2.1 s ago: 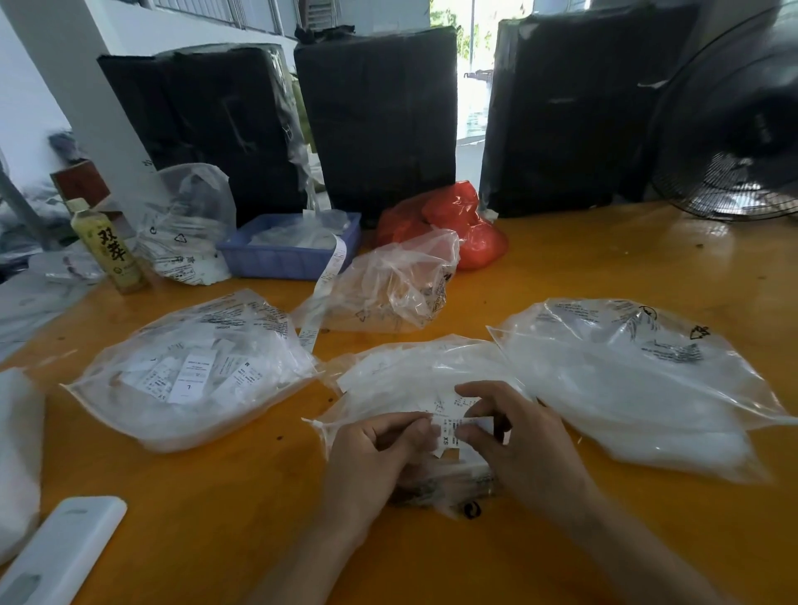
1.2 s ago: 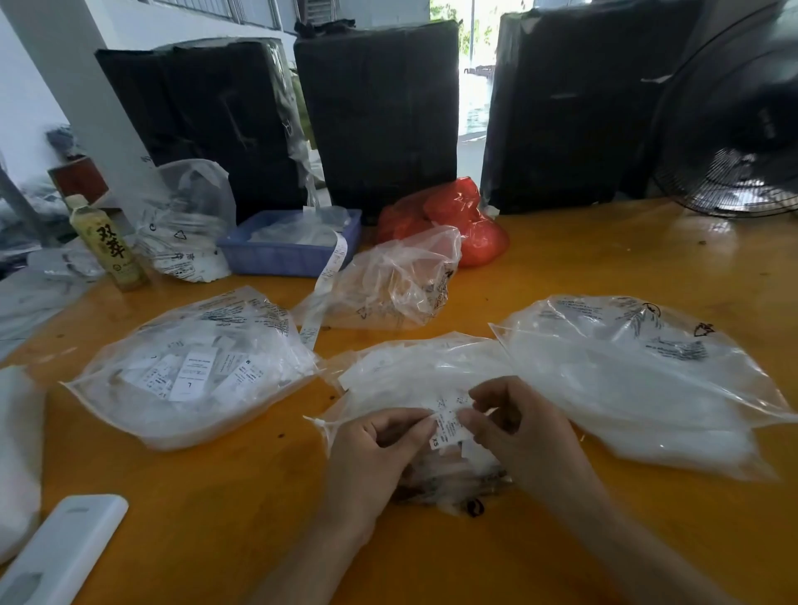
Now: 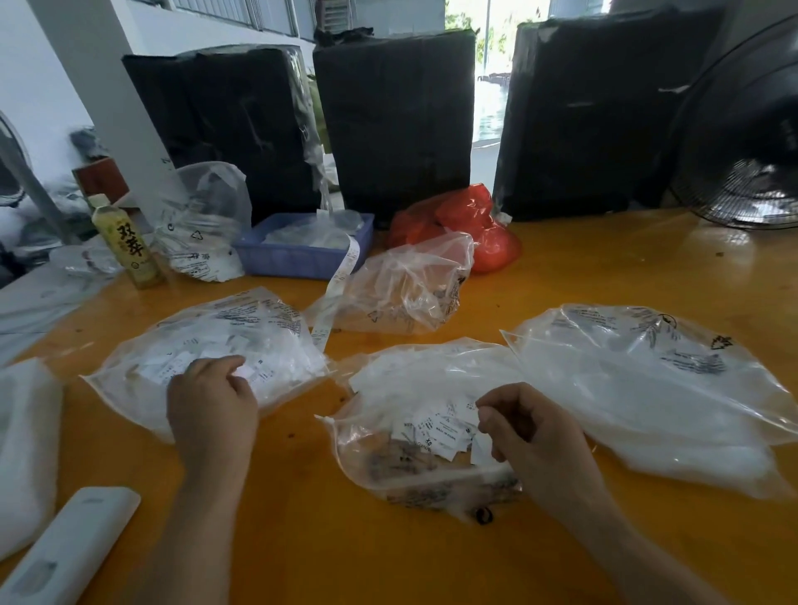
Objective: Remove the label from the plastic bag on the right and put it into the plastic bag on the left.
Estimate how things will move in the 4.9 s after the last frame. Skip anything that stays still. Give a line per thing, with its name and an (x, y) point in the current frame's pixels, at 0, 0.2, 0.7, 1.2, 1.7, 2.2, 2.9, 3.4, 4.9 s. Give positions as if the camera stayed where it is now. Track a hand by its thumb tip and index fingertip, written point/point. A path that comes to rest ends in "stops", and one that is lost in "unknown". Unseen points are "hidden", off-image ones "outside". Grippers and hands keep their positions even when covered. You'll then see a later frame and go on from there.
white printed label: (313, 410) (280, 402) (204, 382) stops
small clear plastic pouch: hidden hidden hidden hidden hidden (454, 415) (454, 421) (454, 430) (433, 426)
left hand: (229, 378)/(237, 363) (237, 366)/(223, 362) (354, 376)/(357, 374) (383, 386)/(389, 387) (392, 386)/(401, 389) (482, 438)/(458, 392) (431, 408)/(439, 407) (448, 418)/(442, 410) (425, 409)/(435, 403)
right hand: (481, 412)/(479, 411) (482, 416)/(473, 411) (585, 365)/(578, 372) (642, 368)/(629, 387) (616, 344)/(600, 342) (466, 413)/(462, 403) (486, 396)/(470, 393) (459, 422)/(457, 426) (467, 414)/(468, 416)

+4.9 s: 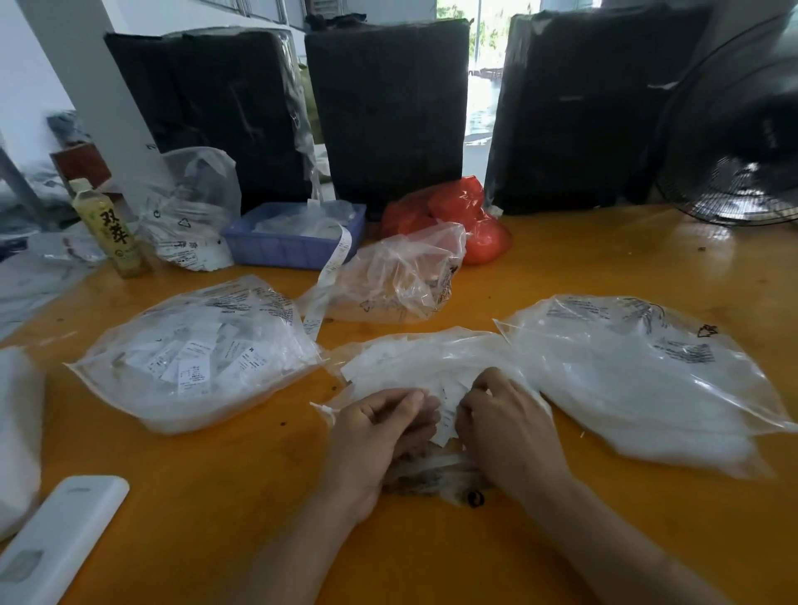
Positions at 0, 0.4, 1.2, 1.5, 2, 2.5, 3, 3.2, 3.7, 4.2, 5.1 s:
white printed label: hidden hidden (481, 389) (496, 387) (487, 387) (481, 393) (470, 404) (461, 411) (443, 419) (444, 396) (287, 369)
small clear plastic pouch: (426, 412) (426, 414) (433, 415) (435, 416) (439, 423) (438, 424) (443, 422) (447, 422) (443, 419) (444, 396) hidden
left hand: (419, 395)/(428, 389) (420, 391)/(429, 387) (427, 404)/(433, 391) (434, 401)/(439, 392) (442, 407)/(437, 402) (440, 412)/(441, 402) (440, 414)/(440, 404) (444, 413)/(442, 405) (439, 408)/(437, 394) (431, 406)/(422, 371) (255, 345)/(250, 341)
right hand: (459, 401)/(460, 403) (462, 411)/(460, 400) (487, 386)/(484, 377) (498, 372)/(479, 370) (474, 392)/(474, 382) (470, 399)/(464, 384) (472, 405)/(463, 397) (457, 413)/(447, 388) (461, 404)/(457, 376) (474, 395)/(477, 381) (495, 385)/(489, 373)

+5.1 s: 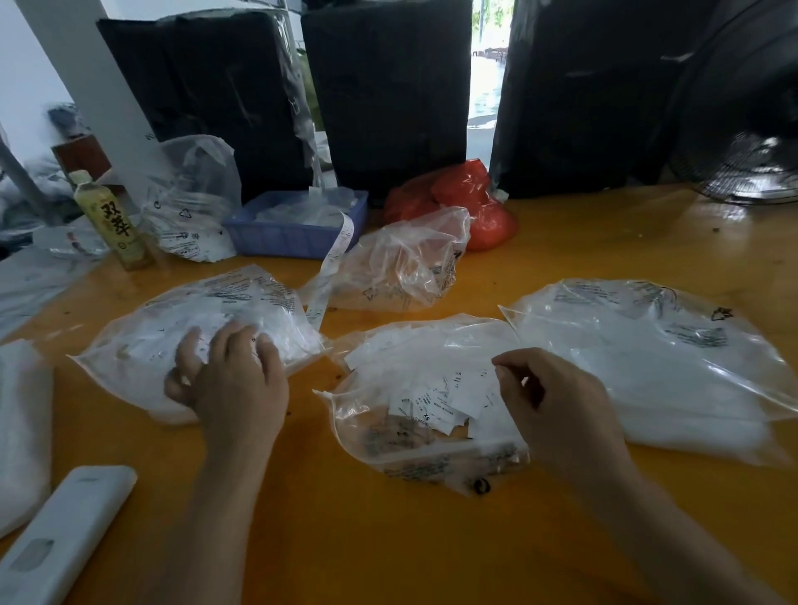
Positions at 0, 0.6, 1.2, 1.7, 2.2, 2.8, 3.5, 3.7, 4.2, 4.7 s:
white printed label: (287, 359) (195, 344) stops
small clear plastic pouch: hidden hidden hidden hidden hidden (451, 406) (419, 388) (426, 391) (436, 405) (442, 409)
left hand: (257, 335)/(252, 331) (400, 370)/(407, 382) (403, 375)/(412, 384) (406, 376)/(415, 387) (407, 376)/(416, 385) (446, 390)/(452, 396) (413, 379)/(407, 382) (428, 384)/(426, 373) (437, 393)/(435, 383) (448, 397)/(443, 391)
right hand: (500, 372)/(494, 360) (610, 346)/(591, 335) (599, 332)/(589, 313) (622, 368)/(608, 366) (618, 311)/(605, 344) (464, 392)/(467, 353) (482, 382)/(477, 382) (461, 404)/(472, 372) (498, 359)/(492, 388) (494, 367)/(493, 370)

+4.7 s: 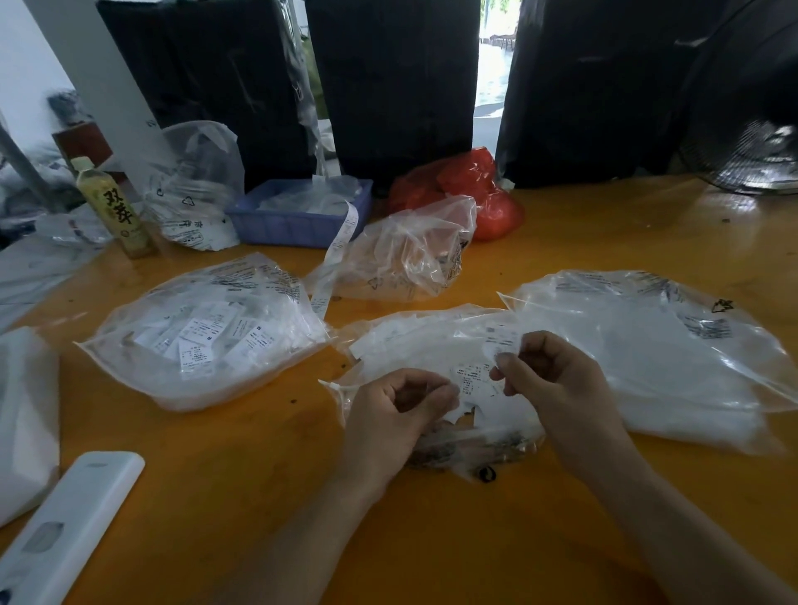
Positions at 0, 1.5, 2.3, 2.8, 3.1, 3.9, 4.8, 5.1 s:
white printed label: (501, 349) (466, 385) (459, 381) hidden hidden (174, 355) stops
small clear plastic pouch: (449, 398) (459, 394) (458, 381) hidden hidden hidden hidden hidden
left hand: (455, 385)/(450, 380) (464, 398)/(467, 397) (444, 388)/(438, 363) (224, 356)/(231, 343) (244, 335)/(207, 324) (442, 381)/(447, 389) stops
right hand: (502, 356)/(500, 359) (484, 381)/(480, 372) (486, 376)/(479, 361) (487, 373)/(480, 351) (483, 382)/(473, 371) (622, 350)/(611, 332) (621, 343)/(594, 321) (619, 321)/(627, 355)

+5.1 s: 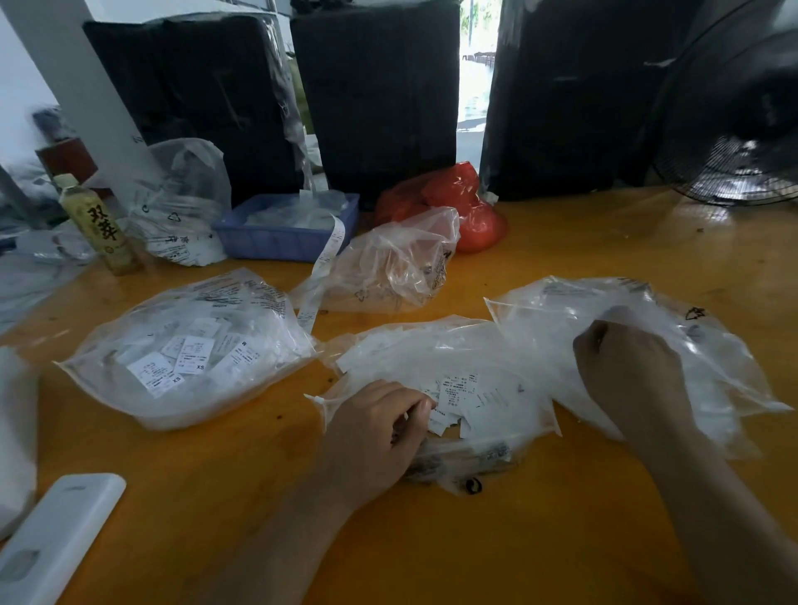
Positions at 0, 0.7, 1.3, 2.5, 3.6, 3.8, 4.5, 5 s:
small clear plastic pouch: hidden (429, 393) (449, 402) (428, 396) (437, 410) (438, 414) (445, 413) (432, 394)
left hand: (427, 395)/(433, 402) (423, 379)/(435, 381) (442, 401)/(443, 390) (394, 373)/(407, 378) (424, 402)/(422, 395) (427, 406)/(425, 403) (434, 426)/(426, 426) (395, 379)/(392, 371)
right hand: (598, 330)/(606, 364) (449, 401)/(453, 407) (461, 383)/(460, 397) (460, 392)/(461, 391) (452, 403)/(456, 401) (450, 405)/(452, 404) (460, 398)/(458, 393) (475, 380)/(475, 381)

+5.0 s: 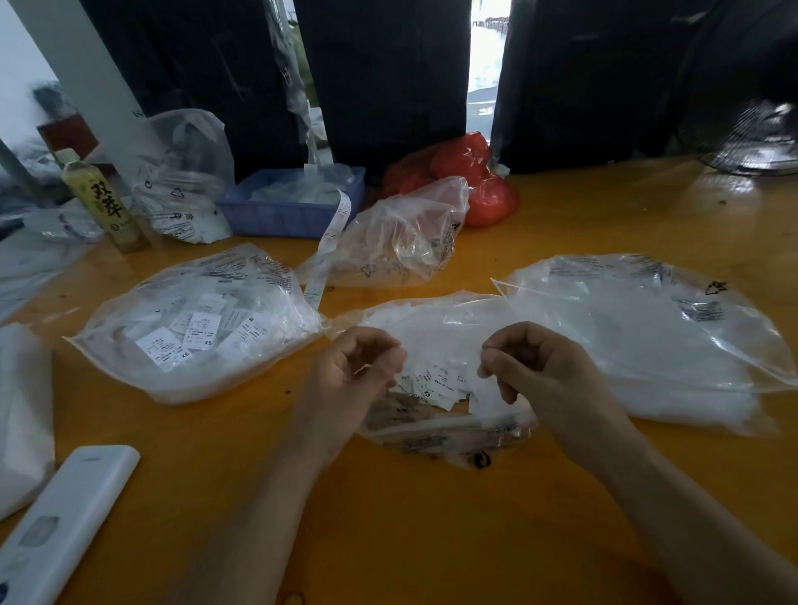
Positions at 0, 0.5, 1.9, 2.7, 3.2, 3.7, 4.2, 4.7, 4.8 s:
white printed label: hidden hidden hidden hidden hidden (437, 369) (449, 364) (464, 358) (466, 352)
small clear plastic pouch: (441, 368) (444, 391) (458, 396) (422, 375) (424, 377) (421, 392) (415, 403) (418, 390) (421, 391)
left hand: (404, 353)/(400, 345) (425, 380)/(417, 376) (443, 415)/(445, 412) (412, 361)/(420, 355) (412, 362)/(421, 352) (419, 377)/(428, 370) (411, 394)/(422, 385) (411, 379)/(423, 371) (416, 382)/(427, 374)
right hand: (485, 354)/(486, 355) (466, 378)/(468, 372) (468, 362)/(468, 362) (451, 376)/(457, 368) (487, 349)/(470, 337) (431, 377)/(414, 353) (410, 372)/(396, 375) (482, 353)/(480, 337) (485, 355)/(484, 336)

